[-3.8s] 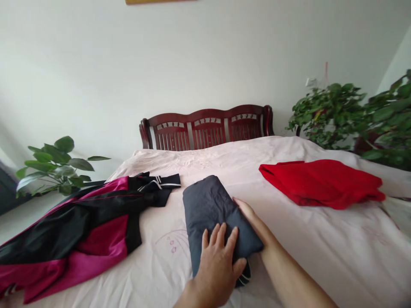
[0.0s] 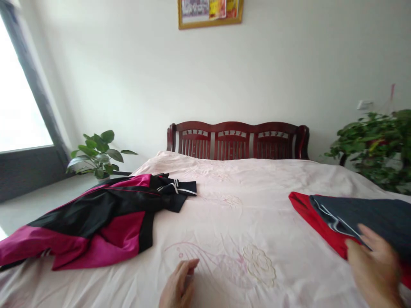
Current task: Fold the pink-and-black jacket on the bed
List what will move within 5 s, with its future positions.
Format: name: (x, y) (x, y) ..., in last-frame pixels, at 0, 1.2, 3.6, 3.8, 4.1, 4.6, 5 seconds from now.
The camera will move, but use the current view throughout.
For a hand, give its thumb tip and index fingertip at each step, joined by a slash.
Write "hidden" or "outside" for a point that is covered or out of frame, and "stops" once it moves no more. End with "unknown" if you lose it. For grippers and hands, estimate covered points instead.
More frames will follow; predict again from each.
pink-and-black jacket: (90, 222) (90, 222) (193, 254) (195, 259) (191, 257) (240, 252) (225, 253)
red-and-navy jacket with white stripes: (172, 189) (172, 189) (172, 189) (172, 189) (172, 189) (172, 189) (108, 208)
left hand: (192, 281)/(198, 264) (189, 279)/(200, 265) (150, 242)/(144, 225) (146, 237)/(135, 225) (144, 233)/(137, 223) (177, 284)/(186, 271) (163, 213)/(170, 211)
right hand: (324, 235)/(327, 220) (238, 256)/(233, 244) unknown

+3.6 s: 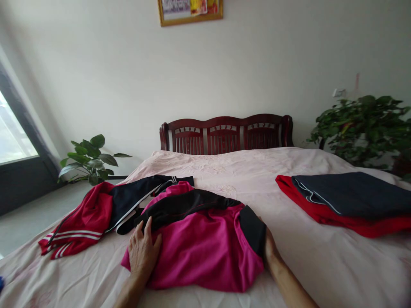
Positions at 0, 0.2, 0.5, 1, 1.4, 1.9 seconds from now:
pink-and-black jacket: (196, 240) (198, 240) (194, 240) (233, 225) (223, 231) (218, 221)
left hand: (157, 232)/(150, 218) (153, 228)/(141, 219) (150, 225)/(142, 218) (185, 256)/(192, 247) (166, 207)/(172, 205) (158, 192)/(157, 185)

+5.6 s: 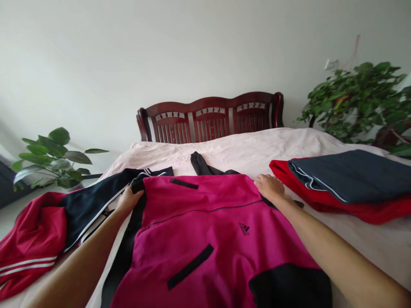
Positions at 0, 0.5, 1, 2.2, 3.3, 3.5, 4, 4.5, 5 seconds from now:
pink-and-black jacket: (209, 235) (209, 239) (202, 241) (204, 239) (205, 241) (199, 241) (209, 248) (198, 242) (200, 235)
right hand: (256, 181)/(258, 177) outside (215, 258)/(200, 256) (194, 227)/(187, 227) (223, 181)/(224, 194) (220, 216)/(227, 218) (352, 154)/(349, 149) unknown

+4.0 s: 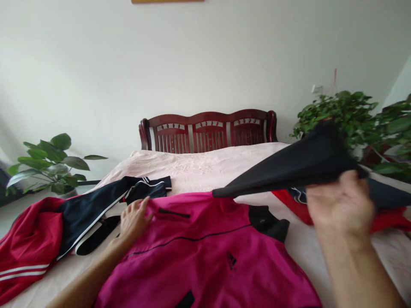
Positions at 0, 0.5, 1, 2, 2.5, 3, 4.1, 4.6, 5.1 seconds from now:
pink-and-black jacket: (202, 255) (192, 253) (194, 246) (201, 250) (200, 251) (198, 260) (201, 243) (206, 245) (202, 245)
left hand: (155, 212)/(155, 201) (137, 201)/(137, 198) (131, 221)/(132, 227) (134, 238)/(136, 246) (118, 271)/(125, 266) (120, 278)/(123, 261) unknown

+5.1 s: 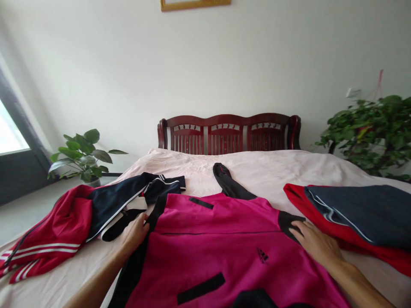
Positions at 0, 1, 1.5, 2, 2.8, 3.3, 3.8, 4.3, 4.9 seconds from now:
pink-and-black jacket: (215, 250) (214, 249) (215, 252) (216, 251) (221, 247) (231, 245) (220, 234) (217, 250) (217, 250)
left hand: (149, 224)/(149, 222) (185, 224)/(185, 211) (188, 222)/(190, 212) (182, 214)/(184, 208) (194, 175)/(196, 176) (230, 214)/(237, 216) (213, 231)/(224, 230) (183, 230)/(182, 215) (152, 256)/(152, 236)
right hand: (290, 229)/(289, 225) (243, 192)/(245, 189) (237, 204)/(237, 208) (231, 210)/(223, 210) (256, 210)/(249, 206) (217, 213)/(215, 198) (223, 149)/(220, 151) (239, 218)/(237, 209) (283, 272)/(271, 252)

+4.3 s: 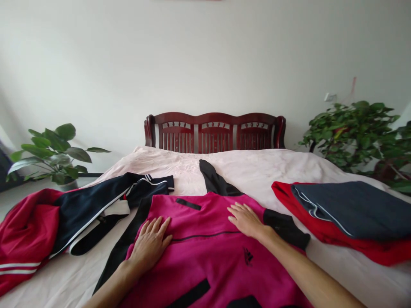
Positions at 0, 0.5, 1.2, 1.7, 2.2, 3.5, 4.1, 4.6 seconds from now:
pink-and-black jacket: (209, 248) (209, 248) (204, 268) (203, 263) (201, 266) (209, 261) stops
left hand: (170, 236)/(169, 219) (132, 269)/(134, 245) outside/(95, 296) outside outside unknown
right hand: (229, 218)/(227, 209) (273, 275)/(262, 253) outside outside outside outside/(153, 274) outside outside

